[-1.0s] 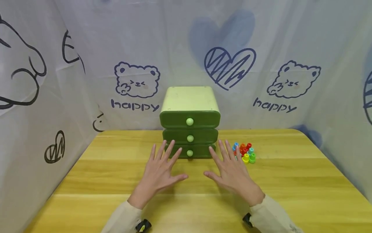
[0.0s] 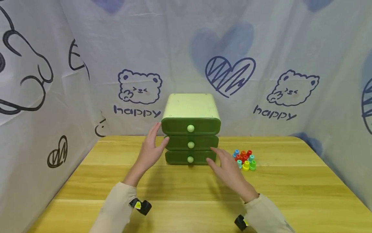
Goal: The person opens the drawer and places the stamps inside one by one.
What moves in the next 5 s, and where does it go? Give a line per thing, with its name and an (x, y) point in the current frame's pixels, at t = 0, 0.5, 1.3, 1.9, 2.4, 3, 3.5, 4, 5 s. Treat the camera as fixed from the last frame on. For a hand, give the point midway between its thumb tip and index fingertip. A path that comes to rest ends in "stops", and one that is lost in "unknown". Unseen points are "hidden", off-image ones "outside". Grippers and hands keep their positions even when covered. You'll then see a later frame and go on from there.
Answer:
green top drawer with round knob: (191, 126) (191, 126) (191, 126) (191, 125) (191, 126) (190, 128) (190, 136) (190, 141) (191, 149)
left hand: (165, 129) (166, 111) stops
right hand: (206, 151) (199, 143) (190, 132) (188, 130) (188, 130) (188, 134) (188, 142) (188, 148) (190, 157)

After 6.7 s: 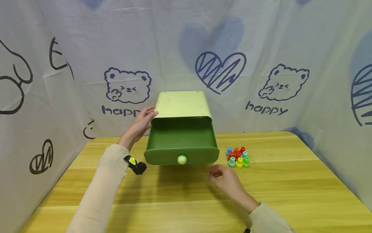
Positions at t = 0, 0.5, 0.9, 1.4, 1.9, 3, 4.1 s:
green stamp: (246, 162) (246, 162) (246, 162) (246, 162) (246, 162) (249, 160) (236, 146)
right hand: (206, 171) (221, 167) (238, 158) (246, 153) (243, 156) (245, 156) (232, 143)

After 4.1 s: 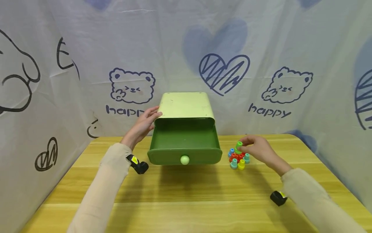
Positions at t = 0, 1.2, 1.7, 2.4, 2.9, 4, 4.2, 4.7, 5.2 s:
green stamp: (239, 148) (222, 129) (213, 126) (195, 135) (187, 142) stops
right hand: (234, 144) (218, 128) (211, 126) (193, 136) (186, 140) (193, 131) (200, 125) (222, 130) (234, 149)

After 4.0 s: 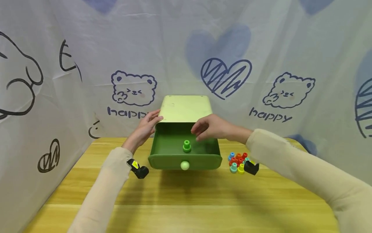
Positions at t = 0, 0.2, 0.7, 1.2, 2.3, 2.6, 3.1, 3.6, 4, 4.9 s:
yellow stamp: (241, 169) (241, 169) (241, 169) (241, 169) (241, 169) (240, 169) (241, 170) (241, 171) (241, 168) (234, 153)
right hand: (193, 136) (200, 130) (223, 135) (234, 153) (236, 163) (237, 164) (237, 167) (237, 167) (237, 164) (230, 150)

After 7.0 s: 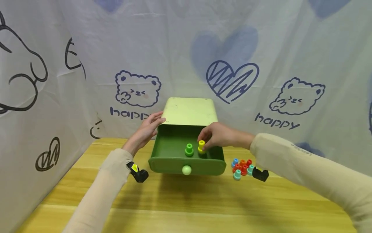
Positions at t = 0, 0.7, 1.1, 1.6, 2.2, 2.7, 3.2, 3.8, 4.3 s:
right hand: (199, 146) (193, 147) (193, 147) (195, 141) (216, 126) (230, 135) (235, 151) (236, 168) (235, 171)

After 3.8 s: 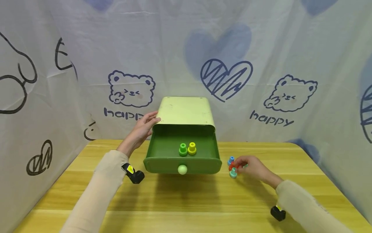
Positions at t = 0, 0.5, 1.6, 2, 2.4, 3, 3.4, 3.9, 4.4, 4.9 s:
light turquoise stamp: (233, 173) (234, 173) (233, 175) (233, 175) (233, 170) (232, 159) (232, 154) (232, 147) (227, 138) (218, 132)
right hand: (232, 166) (231, 169) (227, 173) (227, 172) (229, 169) (228, 158) (226, 154) (227, 148) (224, 140) (214, 133)

